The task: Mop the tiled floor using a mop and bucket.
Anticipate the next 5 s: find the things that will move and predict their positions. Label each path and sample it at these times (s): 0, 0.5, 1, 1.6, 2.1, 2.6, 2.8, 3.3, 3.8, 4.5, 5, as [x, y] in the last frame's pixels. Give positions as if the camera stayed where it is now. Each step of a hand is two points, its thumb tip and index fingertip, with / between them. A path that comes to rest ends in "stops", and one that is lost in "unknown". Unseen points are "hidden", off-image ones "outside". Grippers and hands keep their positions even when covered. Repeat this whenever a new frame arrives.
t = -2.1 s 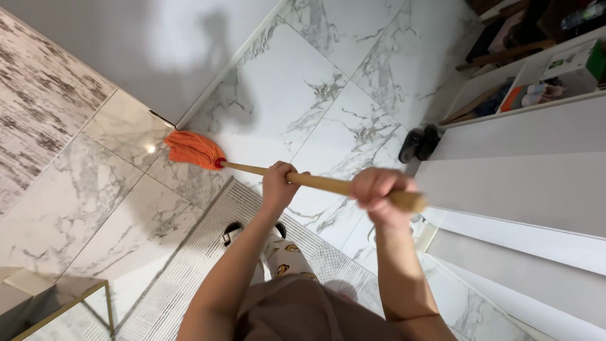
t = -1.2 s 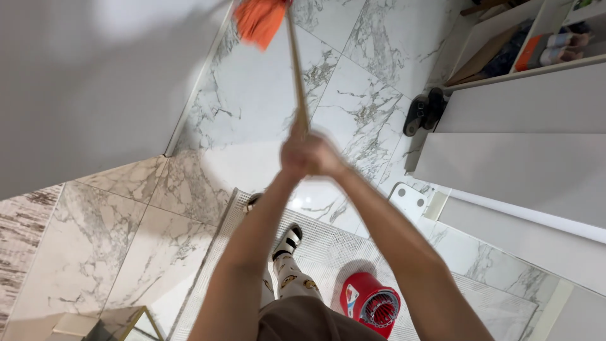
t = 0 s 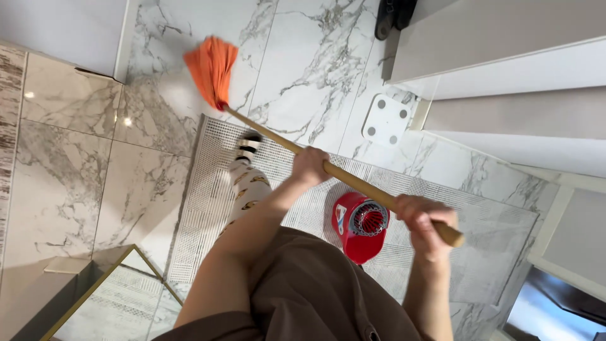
orange mop with wooden handle: [284, 143] [319, 58] outside [384, 110] [364, 205] [492, 199] [532, 199] [541, 214] [557, 223] [576, 225] outside
left hand: [329, 169]/[326, 172] [337, 93]/[326, 101] [354, 94]/[336, 66] [379, 161]/[375, 154] [373, 229]/[359, 226] [466, 221]/[451, 222] [489, 222]/[477, 220] [465, 221]/[488, 208] [511, 243]/[516, 239] [527, 240]/[518, 235] [590, 246]/[585, 246]
right hand: [419, 217]/[416, 230] [350, 170]/[380, 171] outside/[394, 3] [418, 207]/[414, 223] [454, 289]/[444, 303] [600, 282]/[587, 299] outside [507, 234]/[505, 240] [591, 287]/[575, 292] outside outside

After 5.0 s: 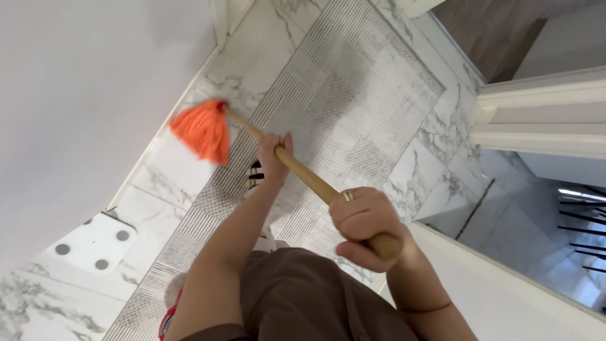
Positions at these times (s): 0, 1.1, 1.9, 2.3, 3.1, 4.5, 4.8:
orange mop with wooden handle: [258, 134] [298, 124] outside outside outside outside outside
left hand: [290, 135]/[283, 148] [337, 125]/[321, 135] outside outside [420, 35]/[399, 41] outside outside
right hand: [335, 247]/[367, 238] [431, 130]/[434, 134] outside outside outside outside outside

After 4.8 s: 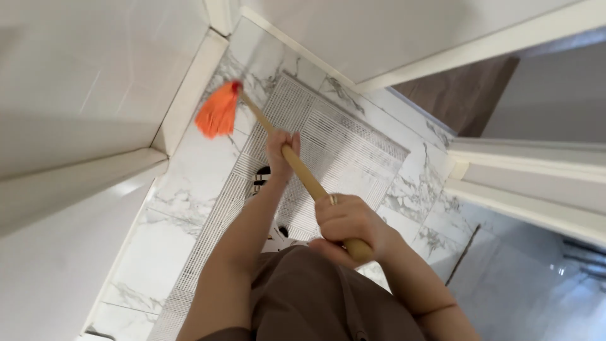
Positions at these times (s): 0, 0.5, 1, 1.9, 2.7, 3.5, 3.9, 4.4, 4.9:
orange mop with wooden handle: [266, 124] [325, 84] [475, 147] [549, 142] [583, 152] [531, 109] [522, 112] [589, 138] [573, 123]
left hand: [296, 132]/[287, 145] [336, 125]/[323, 121] [452, 179]/[437, 176] [509, 181]/[496, 181] [535, 189]/[525, 186] [509, 148]/[500, 146] [491, 146]/[489, 141] outside/[586, 182] [574, 166]/[562, 161]
right hand: [310, 240]/[346, 240] [358, 181]/[378, 194] [523, 229]/[542, 245] outside outside outside outside outside outside

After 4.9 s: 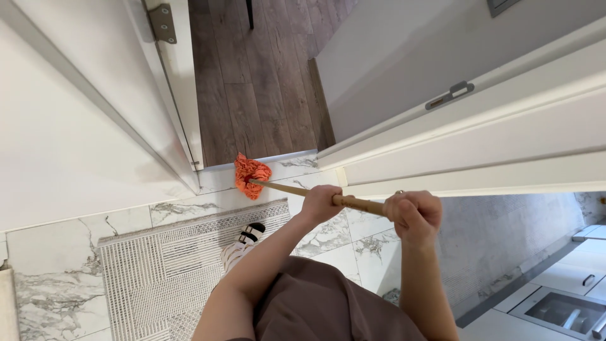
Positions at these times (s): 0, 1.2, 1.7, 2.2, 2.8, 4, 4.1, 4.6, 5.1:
orange mop with wooden handle: [298, 191] [298, 185] [297, 184] [293, 184] [333, 210] [312, 207] [317, 200] [294, 186] [351, 176]
left hand: [349, 201]/[337, 202] [349, 191]/[333, 203] [347, 192]/[332, 203] [334, 194]/[322, 200] [327, 210]/[316, 211] [350, 228]/[332, 234] [354, 225]/[335, 232] [315, 210]/[303, 216] [349, 207]/[342, 208]
right hand: [407, 203]/[409, 220] [405, 197]/[408, 220] [398, 198]/[399, 212] [338, 197]/[345, 206] [476, 271]/[471, 279] [435, 261]/[429, 267] [454, 264]/[452, 279] [382, 218]/[380, 226] [397, 223]/[409, 240]

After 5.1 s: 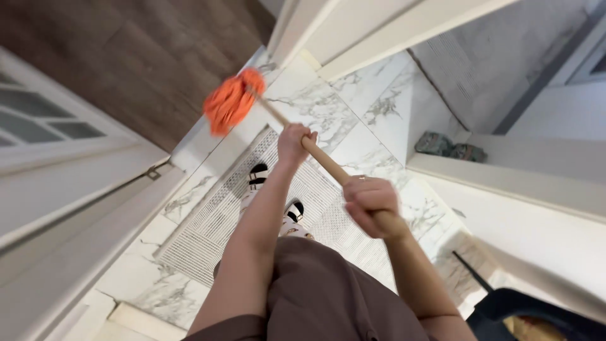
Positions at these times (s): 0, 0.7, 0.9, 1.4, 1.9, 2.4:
orange mop with wooden handle: [282, 120] [262, 222] [285, 215] [372, 142] [412, 143] [390, 143]
left hand: [315, 132]/[307, 138] [292, 219]/[289, 219] [306, 211]/[304, 213] [363, 165]/[364, 165] [393, 182]/[392, 181] [370, 174]/[368, 173]
right hand: [343, 197]/[366, 210] [356, 246]/[361, 255] [381, 260]/[395, 269] [432, 234]/[450, 249] [505, 245]/[510, 254] [488, 221]/[502, 234]

